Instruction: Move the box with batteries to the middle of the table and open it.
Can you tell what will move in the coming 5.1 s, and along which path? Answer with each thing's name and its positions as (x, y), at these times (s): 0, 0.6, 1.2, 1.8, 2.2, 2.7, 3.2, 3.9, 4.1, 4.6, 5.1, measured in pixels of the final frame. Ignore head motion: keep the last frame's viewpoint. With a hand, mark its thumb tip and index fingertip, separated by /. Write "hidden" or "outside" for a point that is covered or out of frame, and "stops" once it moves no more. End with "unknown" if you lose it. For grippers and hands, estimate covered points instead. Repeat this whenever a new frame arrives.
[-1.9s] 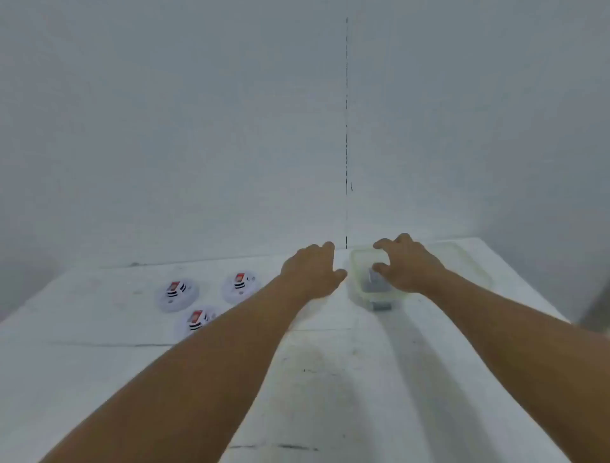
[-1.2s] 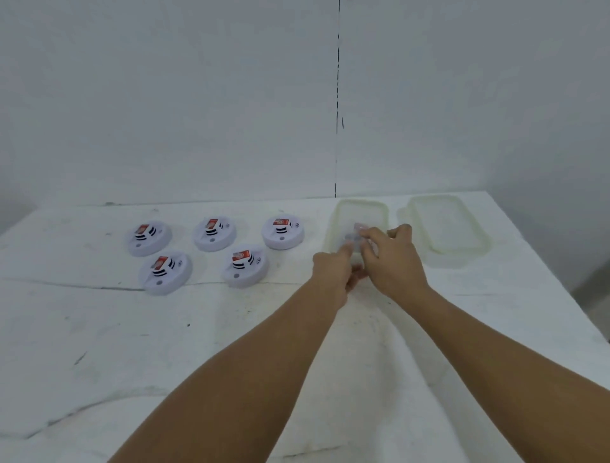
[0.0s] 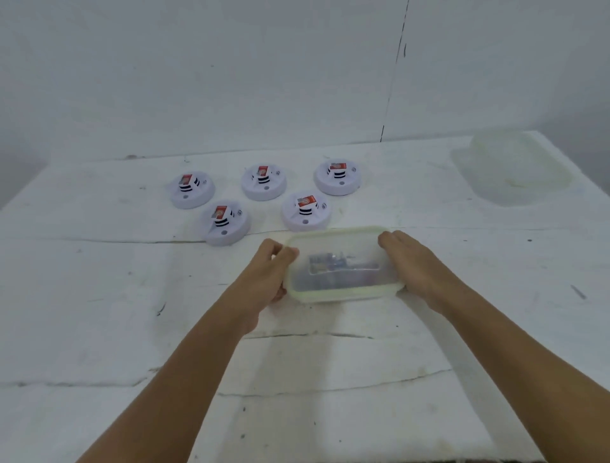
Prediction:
clear plastic box with batteries: (343, 271) (332, 276) (335, 276) (334, 276) (335, 276) (337, 278) (331, 287) (319, 288) (319, 288) (321, 289) (326, 294)
clear lid with green rim: (343, 263) (332, 268) (334, 269) (334, 269) (334, 269) (336, 269) (329, 279) (314, 278) stops
left hand: (294, 246)/(287, 261) (302, 239)/(296, 263) (300, 240)/(292, 266) (301, 242)/(295, 260) (302, 241)/(292, 263) (281, 262)/(253, 295) (304, 287)/(289, 310) (290, 263)/(288, 280) (292, 265)/(293, 281) (294, 265)/(289, 277) (299, 262)/(282, 281)
right hand: (384, 236)/(393, 253) (377, 232)/(374, 264) (377, 233)/(374, 264) (364, 235)/(385, 263) (366, 235)/(404, 254) (361, 233)/(369, 224) (349, 248)/(371, 251) (326, 240)/(332, 265) (325, 242)/(329, 266) (324, 243)/(329, 267) (326, 243)/(346, 264)

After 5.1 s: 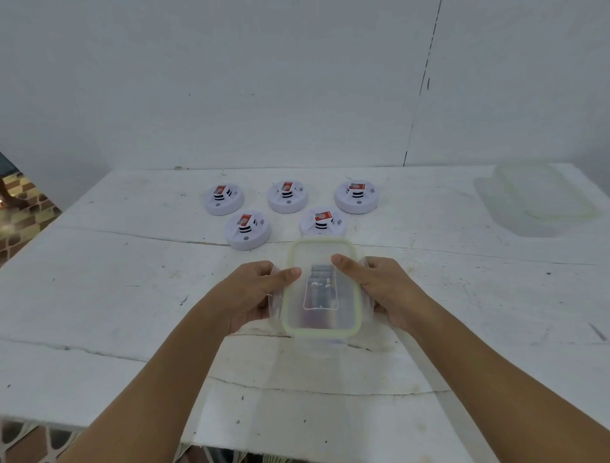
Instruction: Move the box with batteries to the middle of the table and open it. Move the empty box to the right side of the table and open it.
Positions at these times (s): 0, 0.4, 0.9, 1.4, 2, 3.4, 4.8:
clear plastic box with batteries: (321, 295) (342, 307) (342, 307) (342, 307) (334, 284) (402, 285) (443, 193)
clear lid with green rim: (321, 288) (331, 273) (389, 298) (393, 299) (390, 301) (394, 318) (439, 216)
left hand: (305, 269)/(291, 286) (301, 234)/(304, 244) (418, 256)/(412, 258) (306, 261)/(282, 254) (287, 265)/(281, 282) (387, 266)/(364, 288) (433, 205)/(425, 211)
right hand: (333, 254)/(351, 277) (350, 245)/(365, 250) (421, 235)/(380, 255) (403, 280)/(417, 271) (398, 281)/(420, 265) (428, 274)/(434, 283) (472, 217)/(468, 213)

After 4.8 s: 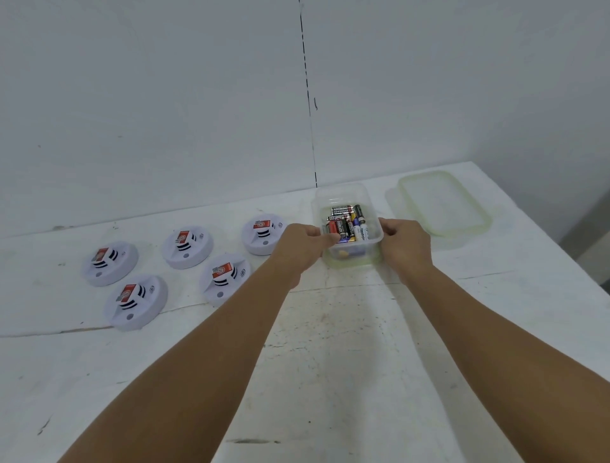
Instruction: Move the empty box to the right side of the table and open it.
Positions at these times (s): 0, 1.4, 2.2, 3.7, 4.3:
empty clear plastic box: (438, 210) (436, 211) (397, 285) (256, 363) (258, 362)
clear lid with green rim: (443, 203) (442, 203) (398, 279) (254, 356) (257, 353)
left hand: (339, 236)/(334, 243) (436, 233)/(432, 237) (352, 292)/(350, 294) (187, 359)/(191, 364) (181, 380)/(150, 411)
right hand: (384, 238)/(381, 232) (475, 223)/(462, 215) (442, 246)/(439, 244) (281, 311)/(309, 337) (276, 312)/(280, 299)

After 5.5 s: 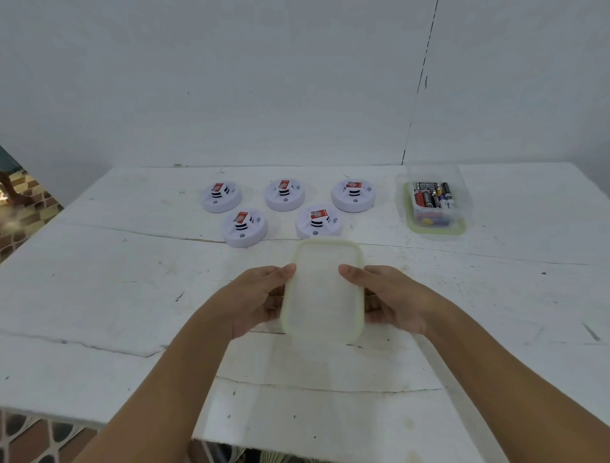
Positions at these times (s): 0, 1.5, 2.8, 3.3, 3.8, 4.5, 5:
empty clear plastic box: (323, 296) (335, 299) (320, 290) (347, 274) (392, 290) (396, 290) (437, 286)
clear lid with green rim: (323, 290) (346, 269) (392, 301) (394, 302) (395, 308) (394, 305) (430, 302)
left hand: (297, 266)/(300, 282) (321, 219)/(318, 225) (299, 274)/(282, 276) (320, 259)/(316, 263) (365, 275)/(354, 277) (383, 268)/(343, 293) (433, 272)/(406, 282)
right hand: (337, 269)/(338, 285) (362, 253)/(372, 260) (400, 290)/(425, 271) (401, 287)/(427, 267) (420, 276)/(424, 267) (423, 283)/(432, 279) (472, 300)/(494, 298)

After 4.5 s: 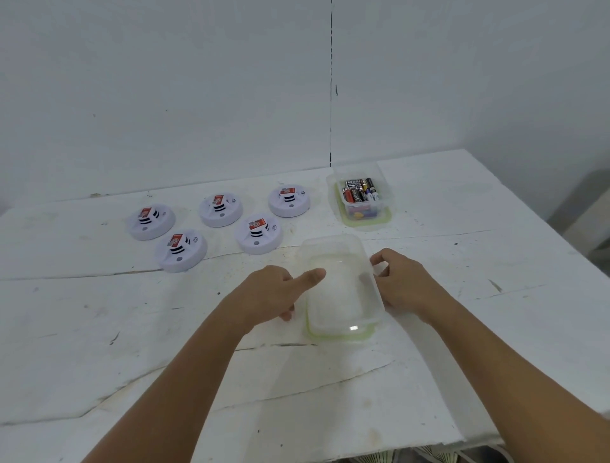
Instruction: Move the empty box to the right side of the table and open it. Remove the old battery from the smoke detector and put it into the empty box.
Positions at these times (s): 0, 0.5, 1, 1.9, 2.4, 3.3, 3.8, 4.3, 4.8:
empty clear plastic box: (339, 284) (374, 272) (433, 243) (438, 186) stops
clear lid with green rim: (340, 298) (371, 288) (428, 257) (436, 199) stops
white round smoke detector: (258, 233) (258, 233) (258, 233) (258, 233) (258, 233) (264, 233) (254, 239) (237, 257) (239, 263)
white detector back plate: hidden hidden hidden hidden hidden hidden (258, 236) (238, 255) (239, 261)
left hand: (321, 265)/(291, 296) (365, 260)/(346, 273) (434, 232)/(412, 248) (447, 200)/(430, 199) (434, 201)/(423, 194) (283, 239)/(262, 222) (245, 222)/(267, 221) (214, 223)/(249, 232) (228, 231)/(252, 238)
right hand: (361, 272)/(369, 266) (404, 278)/(420, 273) (470, 267)/(476, 256) (480, 208)/(468, 195) (476, 210)/(486, 191) (305, 234)/(306, 232) (267, 226)/(270, 218) (233, 273)/(231, 233) (234, 280)/(233, 240)

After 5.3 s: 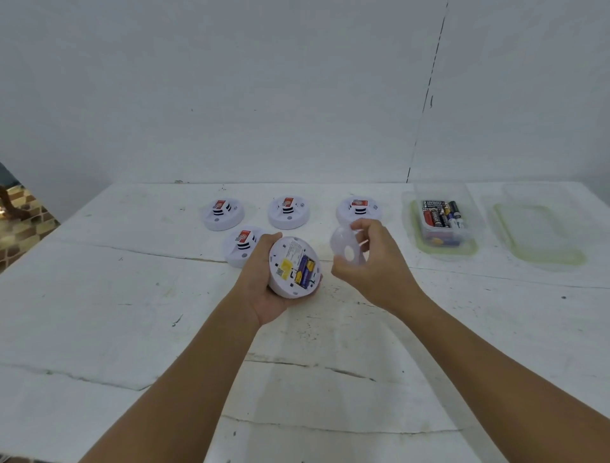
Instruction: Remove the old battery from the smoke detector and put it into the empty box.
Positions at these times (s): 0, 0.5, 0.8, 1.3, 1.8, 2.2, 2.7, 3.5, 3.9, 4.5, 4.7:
white round smoke detector: (294, 267) (295, 260) (301, 259) (303, 264) (306, 264) (302, 262) (296, 256) (296, 258) (308, 254) (328, 254) (332, 254)
white detector back plate: (347, 246) (347, 276) (344, 271) stops
blue and yellow battery: (308, 272) (309, 262) (315, 262) (317, 266) (321, 264) (320, 256) (336, 245) (333, 267) (344, 263) (361, 263) (363, 263)
left hand: (287, 238)/(304, 247) (281, 233)/(299, 236) (290, 236)/(308, 242) (292, 238)/(310, 242) (299, 240)/(317, 245) (295, 238)/(314, 243) (290, 229)/(305, 237) (295, 232)/(310, 245) (308, 227)/(322, 243) (327, 230)/(334, 245) (332, 230)/(339, 245)
right hand: (334, 260)/(351, 229) (337, 267)/(342, 247) (318, 264)/(317, 254) (317, 267)/(319, 257) (322, 268)/(326, 257) (317, 259)/(324, 253) (332, 247)/(325, 254) (308, 272)/(308, 254) (321, 273)/(324, 259) (335, 272)/(341, 258) (338, 274)/(344, 256)

